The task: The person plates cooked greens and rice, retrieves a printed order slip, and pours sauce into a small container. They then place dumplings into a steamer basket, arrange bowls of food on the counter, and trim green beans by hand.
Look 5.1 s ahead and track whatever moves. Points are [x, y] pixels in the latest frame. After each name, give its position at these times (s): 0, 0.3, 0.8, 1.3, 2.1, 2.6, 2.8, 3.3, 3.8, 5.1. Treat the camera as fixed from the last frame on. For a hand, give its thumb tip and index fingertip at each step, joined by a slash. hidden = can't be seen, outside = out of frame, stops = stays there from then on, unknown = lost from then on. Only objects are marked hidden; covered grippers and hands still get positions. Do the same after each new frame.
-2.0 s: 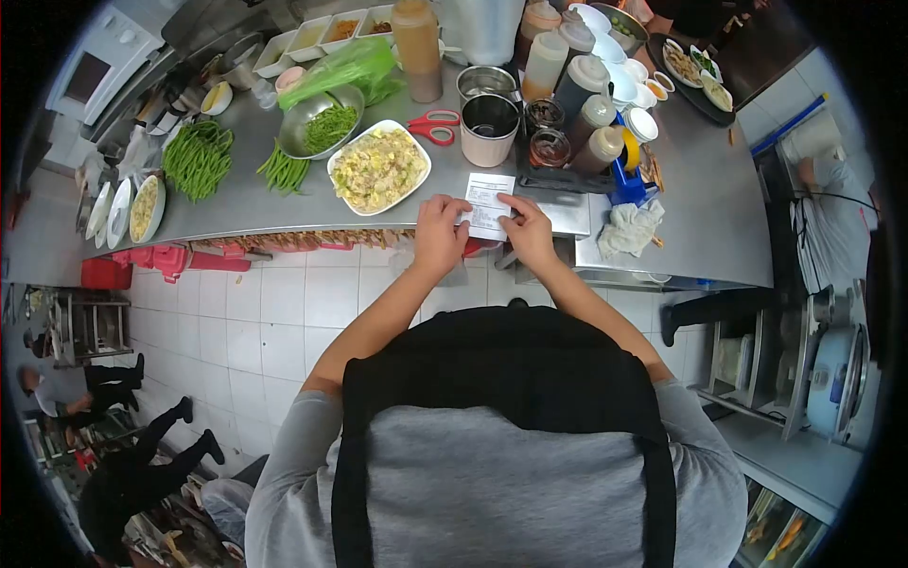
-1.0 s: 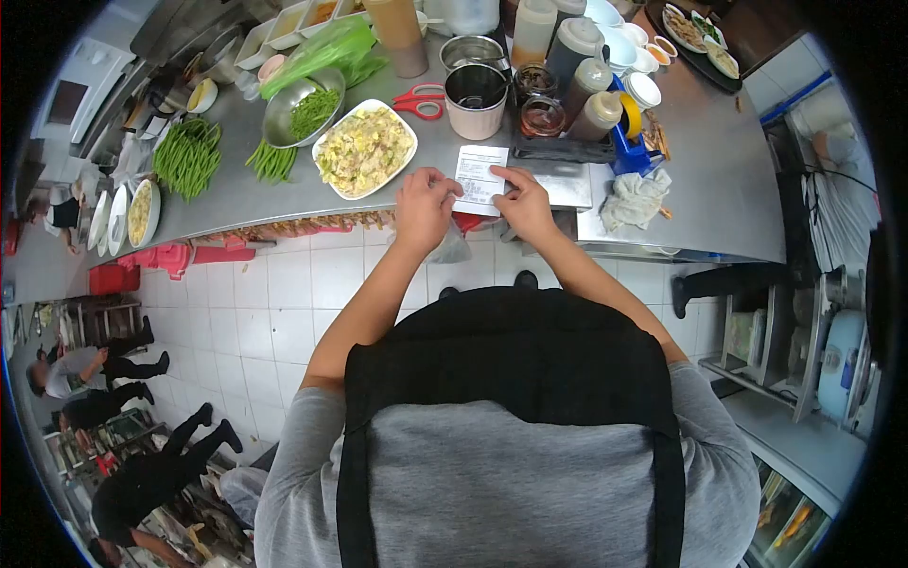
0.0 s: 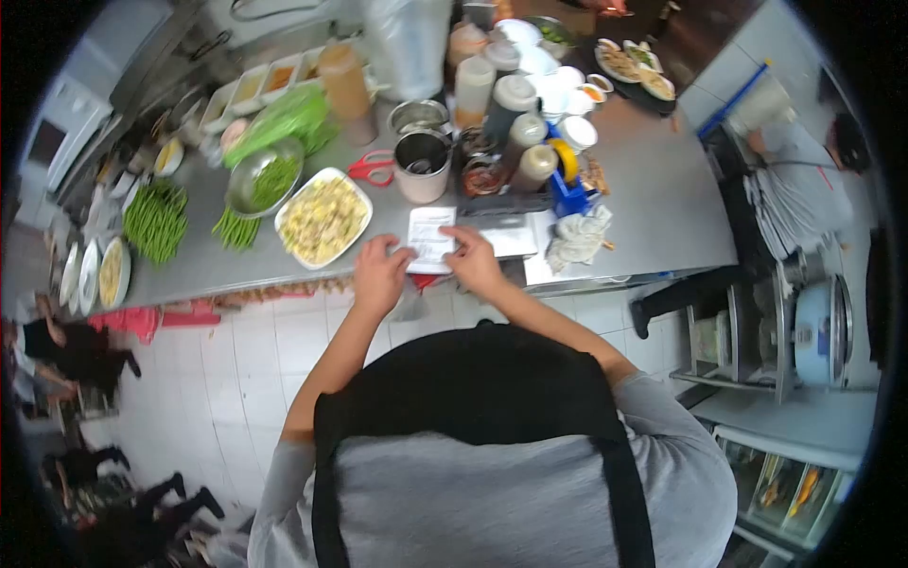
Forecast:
left hand: [408, 264]/[411, 257] [393, 292]/[376, 266] [355, 421]/[347, 419] [369, 422]/[362, 420] [249, 383]/[256, 394] [177, 237]/[167, 214] [169, 232]/[159, 210] [171, 234]/[154, 208] [185, 229]/[169, 206] [239, 232]/[229, 206]

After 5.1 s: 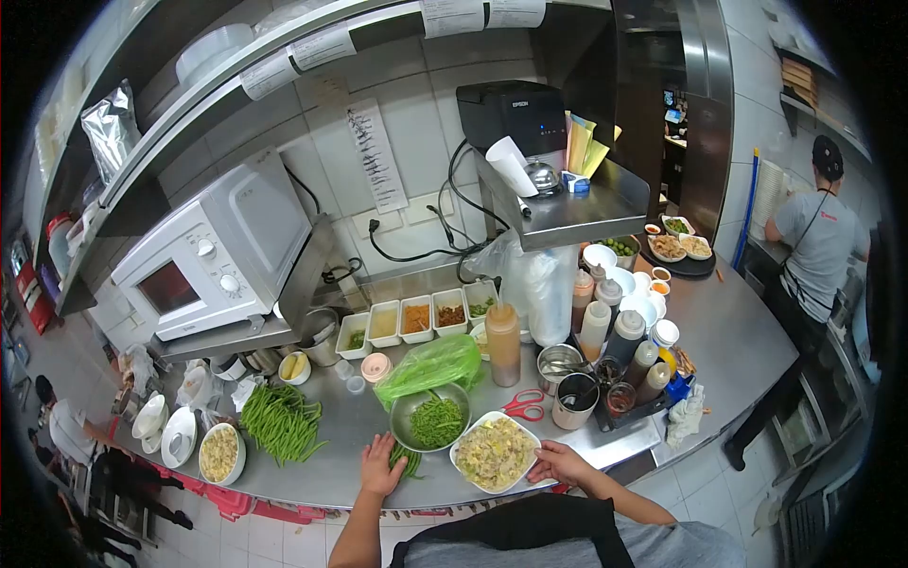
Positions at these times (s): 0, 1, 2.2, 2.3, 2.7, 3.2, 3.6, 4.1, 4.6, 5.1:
square white bowl of yellow food: [495, 453] [495, 453] [494, 456] [496, 455] [503, 476] [365, 466] [334, 420] stops
round white bowl of yellow food: [220, 453] [220, 453] [220, 453] [220, 453] [220, 453] [220, 453] [218, 450] [222, 426] stops
left hand: [404, 460]/[391, 436] [381, 452]/[376, 442] [372, 464]/[350, 458] [379, 468]/[358, 460] [375, 462]/[352, 458] [253, 492]/[254, 490] [218, 472]/[214, 477] [240, 458]/[234, 457] [238, 457]/[221, 461] [429, 552]/[417, 544]
right hand: [538, 451]/[530, 452] [542, 451]/[533, 453] [531, 465]/[520, 447] [530, 468]/[520, 448] [543, 477]/[522, 462] [392, 481]/[383, 472] [344, 440]/[341, 433] [366, 504]/[366, 493] [418, 514]/[415, 500] [469, 501]/[471, 499]

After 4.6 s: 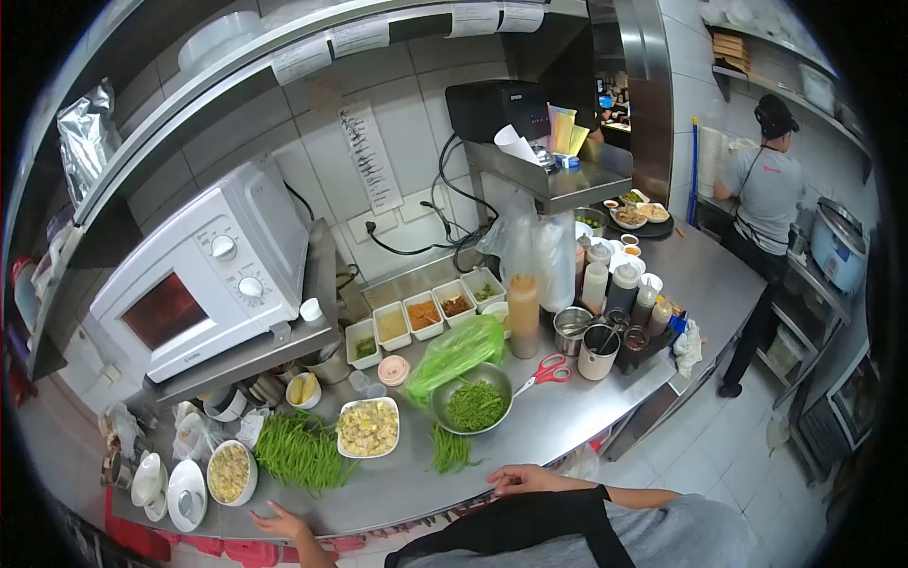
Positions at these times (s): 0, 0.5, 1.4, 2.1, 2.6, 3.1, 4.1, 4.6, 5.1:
small wooden clothespin: hidden hidden hidden [456, 510] [468, 522] outside hidden hidden hidden
left hand: [268, 500]/[249, 509] [494, 544]/[477, 540] [466, 510]/[466, 504] [459, 516]/[454, 513] [464, 525]/[470, 523] outside [202, 463]/[200, 467] [202, 459]/[197, 460] [209, 452]/[203, 452]
right hand: [498, 493]/[488, 482] [544, 462]/[542, 461] [549, 440]/[537, 437] [551, 440]/[538, 436] [557, 437]/[546, 430] [541, 440]/[535, 439] [536, 435]/[533, 427] stops

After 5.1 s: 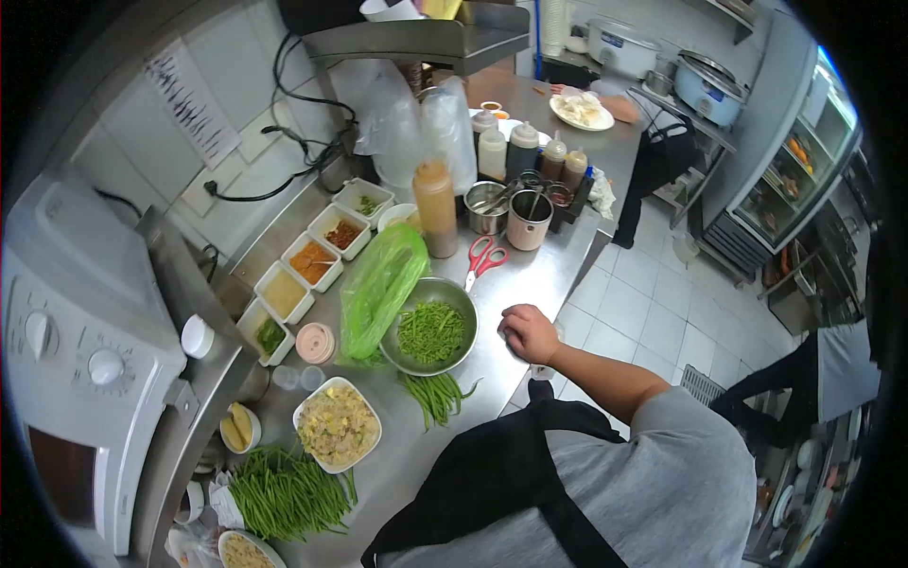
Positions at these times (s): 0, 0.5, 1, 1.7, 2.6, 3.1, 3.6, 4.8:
small bunch of green beans: [436, 395] [436, 395] [436, 395] [436, 395] [440, 390] [443, 400] [435, 378] [449, 284]
steel bowl of chopped green beans: [428, 327] [428, 327] [428, 327] [428, 327] [428, 327] [439, 324] [452, 320] [452, 320]
left hand: [216, 562]/[213, 566] [214, 563]/[211, 567] outside [450, 382]/[400, 387] [450, 403]/[433, 404] [455, 412]/[440, 411] [427, 362]/[411, 365] [466, 264]/[449, 269]
right hand: [511, 333]/[506, 329] [511, 334]/[505, 329] [511, 334]/[505, 325] [586, 306]/[581, 304] [594, 279]/[587, 280] [513, 320]/[495, 320] [465, 311]/[439, 322] [455, 278]/[441, 293]

